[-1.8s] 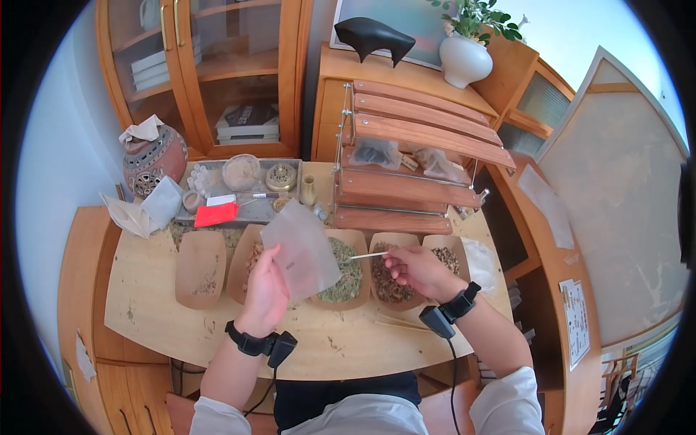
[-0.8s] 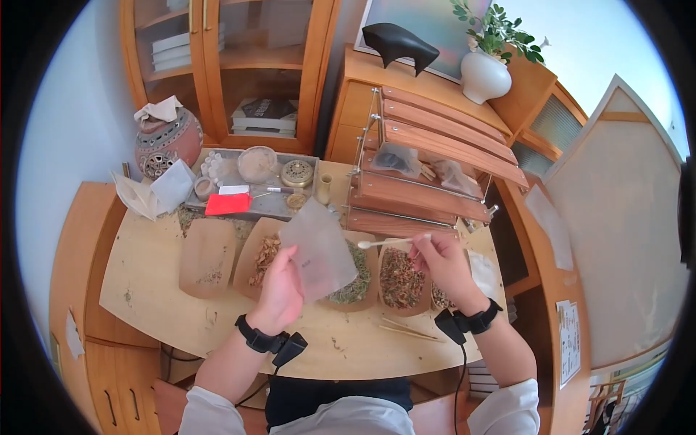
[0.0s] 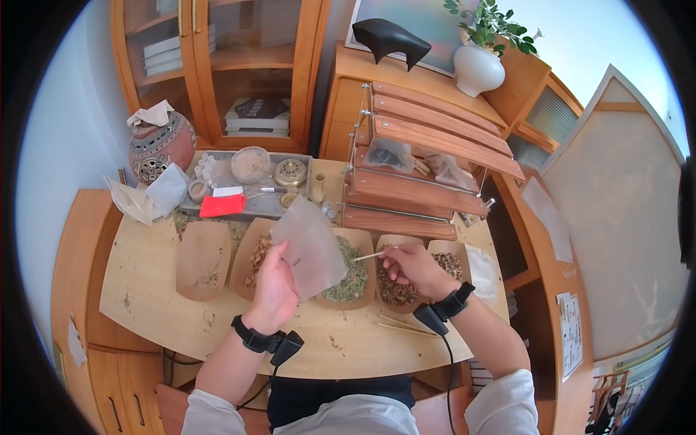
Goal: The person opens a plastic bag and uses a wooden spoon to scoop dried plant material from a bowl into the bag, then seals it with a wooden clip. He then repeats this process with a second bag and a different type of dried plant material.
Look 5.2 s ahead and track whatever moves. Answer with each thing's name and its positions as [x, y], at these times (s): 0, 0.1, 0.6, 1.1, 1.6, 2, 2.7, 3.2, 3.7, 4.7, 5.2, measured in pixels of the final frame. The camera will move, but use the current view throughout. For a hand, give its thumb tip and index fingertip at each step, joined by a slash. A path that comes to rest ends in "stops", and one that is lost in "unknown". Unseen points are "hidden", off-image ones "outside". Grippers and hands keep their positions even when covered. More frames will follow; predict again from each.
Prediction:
small thin pale spoon: [372, 256] [370, 255] [383, 244] [366, 234] [379, 241] [368, 254] [373, 249] [366, 232] [383, 250] [368, 256] [378, 230]
right hand: [388, 250]/[382, 259] [388, 251]/[382, 260] [408, 240]/[399, 248] [391, 229]/[382, 238] [398, 238]/[393, 244] [385, 250]/[379, 257] [398, 244]/[390, 251] [394, 226]/[385, 236] [401, 246]/[398, 252] [391, 251]/[385, 259] [407, 225]/[397, 235]

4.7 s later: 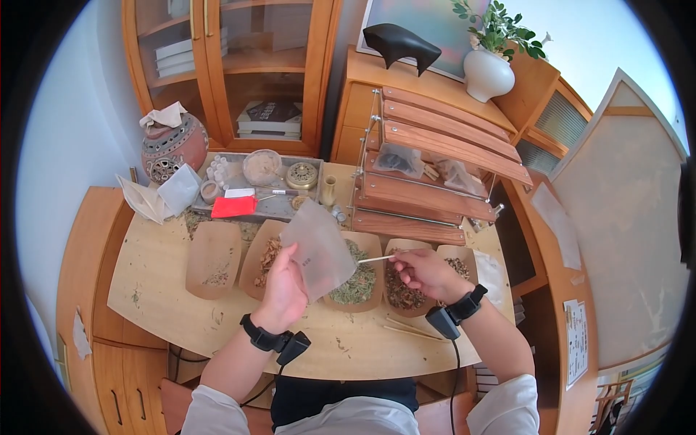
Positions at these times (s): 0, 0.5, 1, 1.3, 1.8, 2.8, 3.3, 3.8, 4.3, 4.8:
translucent plastic bag: [319, 250] [324, 252] [311, 245] [309, 244] [295, 240] [294, 239] [295, 240] [300, 242] [305, 244] [310, 246]
small thin pale spoon: [376, 259] [387, 233] [384, 240] [362, 263] [351, 266] [348, 258] [368, 255] [379, 254] [377, 256] [375, 259]
left hand: [296, 243]/[315, 235] [302, 246]/[320, 237] [287, 241]/[307, 231] [285, 239]/[305, 230] [270, 236]/[288, 224] [269, 235]/[287, 224] [271, 236]/[290, 224] [275, 237]/[295, 226] unknown
right hand: [399, 255]/[394, 262] [415, 230]/[405, 239] [408, 239]/[400, 246] [378, 263]/[378, 265] [370, 267]/[369, 266] [363, 258]/[360, 256] [384, 251]/[382, 256] [399, 252]/[396, 251] [394, 251]/[388, 259] [395, 254]/[390, 261]

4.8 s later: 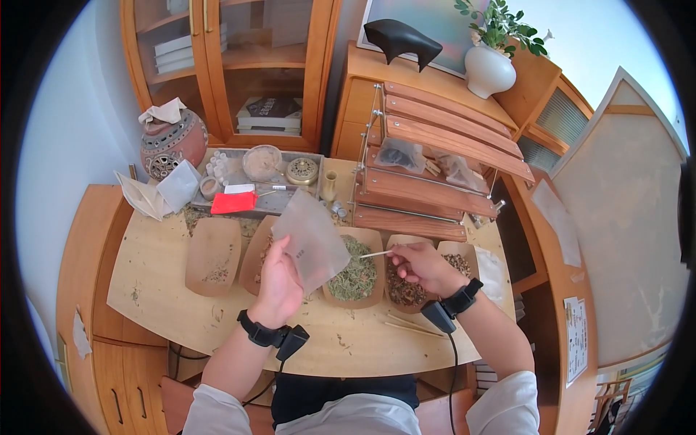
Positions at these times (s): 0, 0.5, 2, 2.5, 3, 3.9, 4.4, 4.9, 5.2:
small thin pale spoon: [376, 254] [390, 228] [374, 259] [391, 224] [389, 228] [382, 255] [372, 258] [391, 233] [380, 229]
right hand: [396, 250]/[391, 257] [421, 225]/[411, 234] [395, 255]/[390, 262] [420, 220]/[410, 230] [417, 227]/[408, 233] [399, 251]/[393, 258] [393, 253]/[388, 260] [418, 230]/[408, 239] [406, 225]/[396, 233]

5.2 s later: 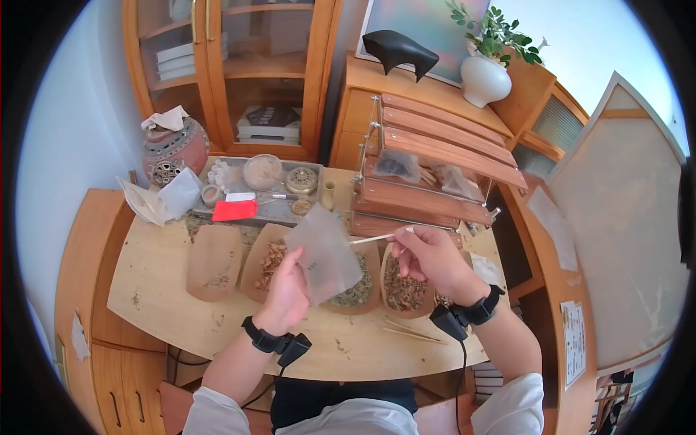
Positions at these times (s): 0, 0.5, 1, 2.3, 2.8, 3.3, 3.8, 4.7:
translucent plastic bag: [323, 254] [300, 244] hidden [312, 248] [316, 250] [313, 250] [312, 249] [320, 252]
small thin pale spoon: [377, 237] [350, 280] [388, 259] [381, 249] [382, 237] [374, 277] [367, 278] [375, 235]
left hand: [301, 247]/[320, 239] [276, 242]/[295, 231] unknown
right hand: [402, 233]/[393, 241] [372, 285]/[367, 278] [407, 261]/[402, 263] [409, 246]/[400, 254] [411, 236]/[401, 243] [390, 273]/[385, 281] [385, 274]/[378, 283] [398, 231]/[390, 240]

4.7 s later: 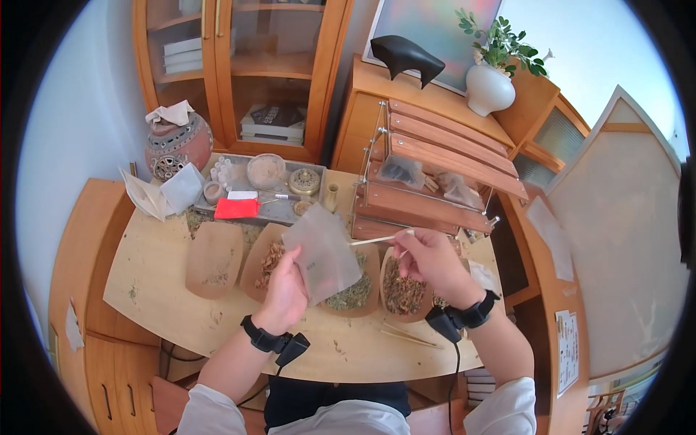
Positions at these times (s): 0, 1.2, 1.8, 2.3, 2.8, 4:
translucent plastic bag: [322, 253] [320, 320] [348, 334] [360, 351] [352, 362] [300, 326]
small thin pale spoon: [377, 239] [438, 290] [440, 296] stops
left hand: [299, 246]/[317, 238] [300, 318]/[325, 314] [323, 327]/[342, 313] [343, 360]/[356, 330] [340, 389]/[340, 380] [278, 331]/[304, 323]
right hand: [401, 236]/[393, 244] [446, 304]/[452, 283] [402, 355]/[400, 329] [380, 348]/[374, 326] [376, 348]/[364, 332] [419, 347]/[422, 332]

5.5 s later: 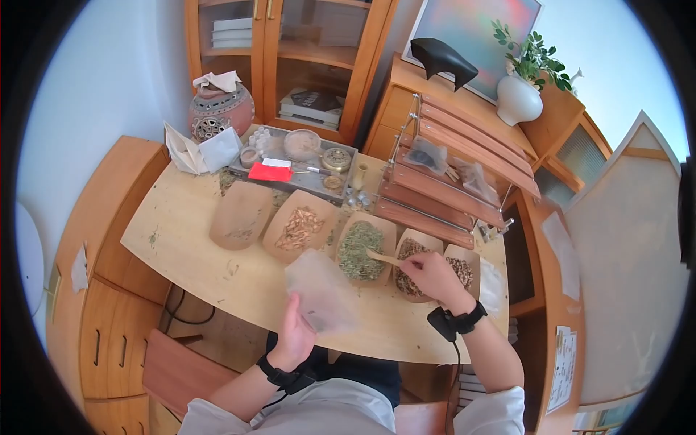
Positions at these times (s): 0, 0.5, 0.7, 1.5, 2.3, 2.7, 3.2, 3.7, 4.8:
translucent plastic bag: [321, 293] [320, 290] [322, 292] [321, 290] [321, 288] [333, 246] [351, 244] [337, 236] [333, 231]
wooden tongs: [389, 260] [398, 252] [392, 243] [395, 247] [403, 254] [428, 245] [458, 259] [419, 271] [416, 259]
left hand: [295, 293]/[313, 281] [295, 292]/[313, 279] [293, 291]/[314, 280] [296, 292]/[313, 278] [297, 288]/[316, 277] [310, 240]/[329, 236] [330, 237]/[350, 231] [313, 232]/[327, 228] [309, 229]/[320, 221]
right hand: [405, 265]/[406, 268] [405, 262]/[407, 262] [390, 252]/[392, 252] [398, 251]/[400, 252] [408, 259]/[407, 259] [427, 250]/[424, 251] [430, 256]/[426, 254] [416, 269]/[419, 272] [409, 263]/[406, 271]

